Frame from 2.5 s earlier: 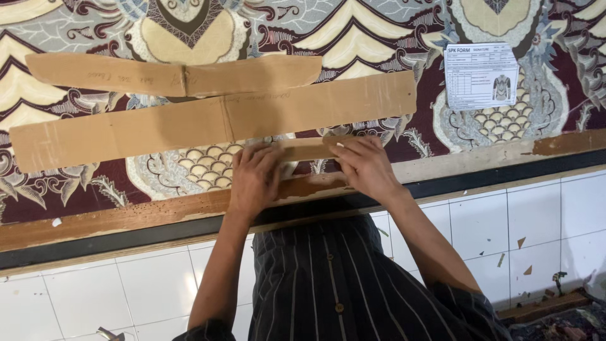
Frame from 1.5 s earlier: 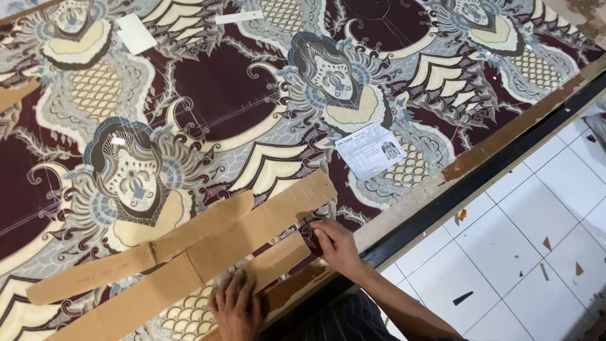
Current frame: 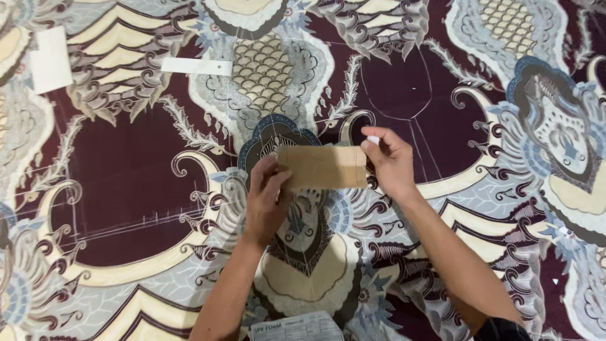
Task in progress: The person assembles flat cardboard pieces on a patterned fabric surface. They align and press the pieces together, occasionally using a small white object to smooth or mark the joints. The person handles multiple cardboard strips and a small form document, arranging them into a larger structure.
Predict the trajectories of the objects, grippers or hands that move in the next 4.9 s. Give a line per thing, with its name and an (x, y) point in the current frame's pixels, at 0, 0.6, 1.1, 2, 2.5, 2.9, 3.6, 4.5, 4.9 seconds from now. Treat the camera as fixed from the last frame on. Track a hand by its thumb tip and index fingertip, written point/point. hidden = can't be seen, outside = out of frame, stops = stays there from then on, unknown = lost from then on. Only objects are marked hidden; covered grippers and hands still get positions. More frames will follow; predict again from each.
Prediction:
small rectangular cardboard piece: (322, 167) (297, 167) (278, 120) (284, 111) (285, 115) (287, 111) (288, 116) stops
small white chalk: (373, 140) (302, 122) (319, 92) (320, 103) (321, 107) hidden hidden hidden (307, 88)
left hand: (287, 183)/(287, 175) (260, 137)/(261, 127) (254, 135)/(259, 113) (258, 130)/(263, 125) (259, 141)/(261, 128) (255, 118)/(261, 110) (253, 123)/(260, 114) (264, 124)/(263, 116) (263, 125)/(264, 118)
right hand: (364, 144)/(362, 132) (301, 133)/(300, 116) (315, 118)/(306, 94) (314, 113)/(314, 111) (322, 122)/(317, 118) (315, 105)/(313, 101) (315, 103)/(313, 98) (318, 103)/(316, 93) (312, 94)/(305, 83)

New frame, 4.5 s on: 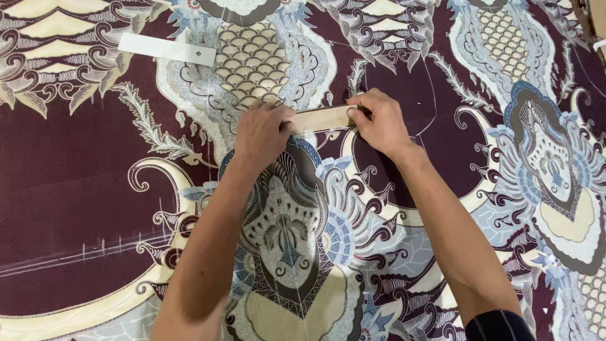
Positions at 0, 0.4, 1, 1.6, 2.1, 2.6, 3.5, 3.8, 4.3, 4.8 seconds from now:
small rectangular cardboard piece: (320, 119) (319, 120) (308, 123) (306, 123) (315, 121) (354, 116) (374, 275) outside outside outside
small white chalk: hidden (350, 96) hidden hidden (324, 110) (371, 165) (457, 265) hidden hidden hidden
left hand: (290, 124)/(290, 116) (288, 125)/(290, 118) (289, 126)/(290, 119) (290, 125)/(293, 116) (287, 126)/(290, 118) (290, 124)/(291, 120) (347, 293)/(352, 288) outside outside outside
right hand: (352, 111)/(350, 101) (354, 102)/(348, 90) (318, 121)/(315, 118) (316, 119)/(311, 120) (327, 107)/(323, 102) (304, 121)/(301, 121) (450, 270)/(447, 255) (413, 335)/(411, 327) outside outside

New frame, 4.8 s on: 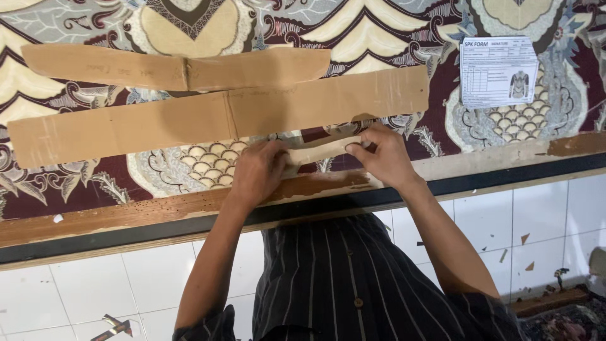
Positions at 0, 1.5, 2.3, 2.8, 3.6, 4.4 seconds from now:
left hand: (283, 156)/(285, 147) (296, 158)/(296, 149) (281, 160)/(281, 154) (278, 161)/(279, 152) (294, 151)/(293, 139) (294, 153)/(294, 143)

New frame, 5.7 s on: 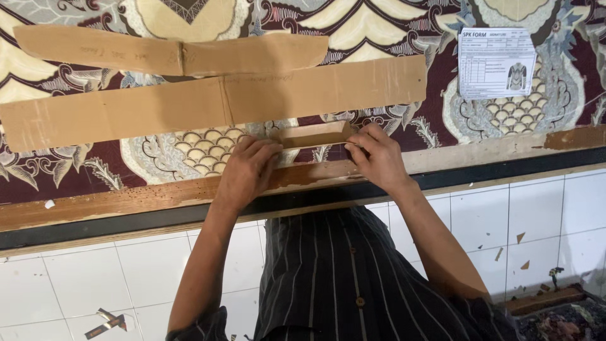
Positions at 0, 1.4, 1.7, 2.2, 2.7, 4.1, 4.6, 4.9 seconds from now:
left hand: (274, 158)/(279, 149) (281, 164)/(278, 153) (283, 164)/(278, 153) (282, 164)/(278, 150) (279, 163)/(280, 149) (285, 166)/(280, 153) stops
right hand: (349, 146)/(352, 140) (345, 154)/(345, 140) (344, 154)/(344, 138) (346, 152)/(345, 139) (349, 148)/(346, 136) (346, 151)/(345, 138) (384, 126)/(383, 116) (390, 126)/(388, 116)

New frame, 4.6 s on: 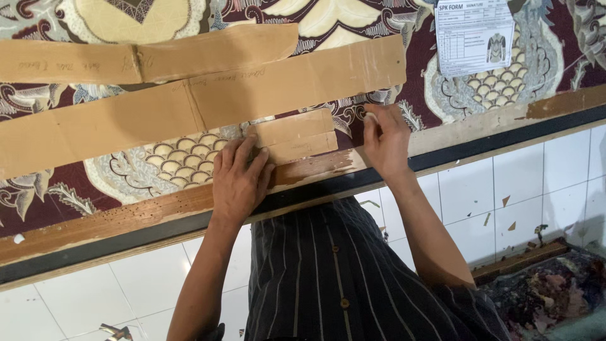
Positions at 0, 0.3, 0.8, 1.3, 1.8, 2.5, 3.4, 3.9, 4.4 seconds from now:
left hand: (271, 165)/(264, 151) (272, 166)/(266, 151) (269, 164)/(263, 153) (269, 160)/(262, 144) (303, 179)/(297, 149) (261, 161)/(259, 149) (255, 148)/(259, 138) (269, 171)/(267, 153) (269, 170)/(266, 152)
right hand: (369, 116)/(367, 105) (375, 114)/(372, 104) (369, 123)/(366, 116) (330, 159)/(318, 142) (336, 151)/(324, 138) (321, 152)/(320, 141) (328, 132)/(329, 129) (330, 155)/(327, 136) (326, 152)/(324, 134)

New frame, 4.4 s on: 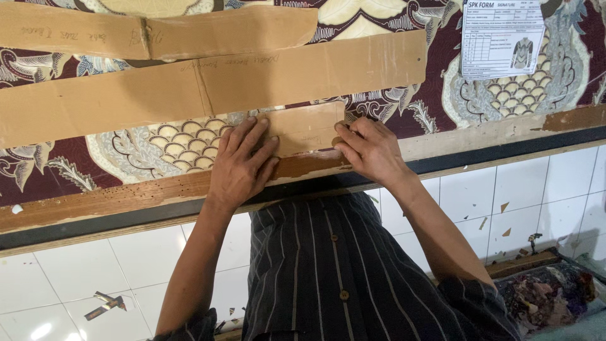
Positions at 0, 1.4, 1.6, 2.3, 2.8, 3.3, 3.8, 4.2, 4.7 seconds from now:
small rectangular cardboard piece: (302, 130) (348, 121) (352, 120) (306, 129) (293, 136) (313, 136) (315, 136) (310, 138) (316, 131)
small white chalk: hidden (278, 113) (268, 111) (295, 110) (270, 118) (319, 115) (290, 115) (266, 115) hidden
left hand: (275, 159)/(275, 140) (347, 168)/(339, 134) (342, 165)/(340, 139) (343, 165)/(343, 139) (337, 171)/(337, 145) (336, 178)/(328, 139) (348, 180)/(324, 135) (343, 182)/(328, 135) (345, 172)/(325, 128)
right hand: (337, 146)/(338, 126) (281, 114)/(277, 106) (274, 111)/(274, 107) (301, 113)/(297, 107) (277, 122)/(271, 116) (332, 123)/(323, 115) (328, 120)/(323, 114) (280, 123)/(271, 115) (358, 115)/(344, 105)

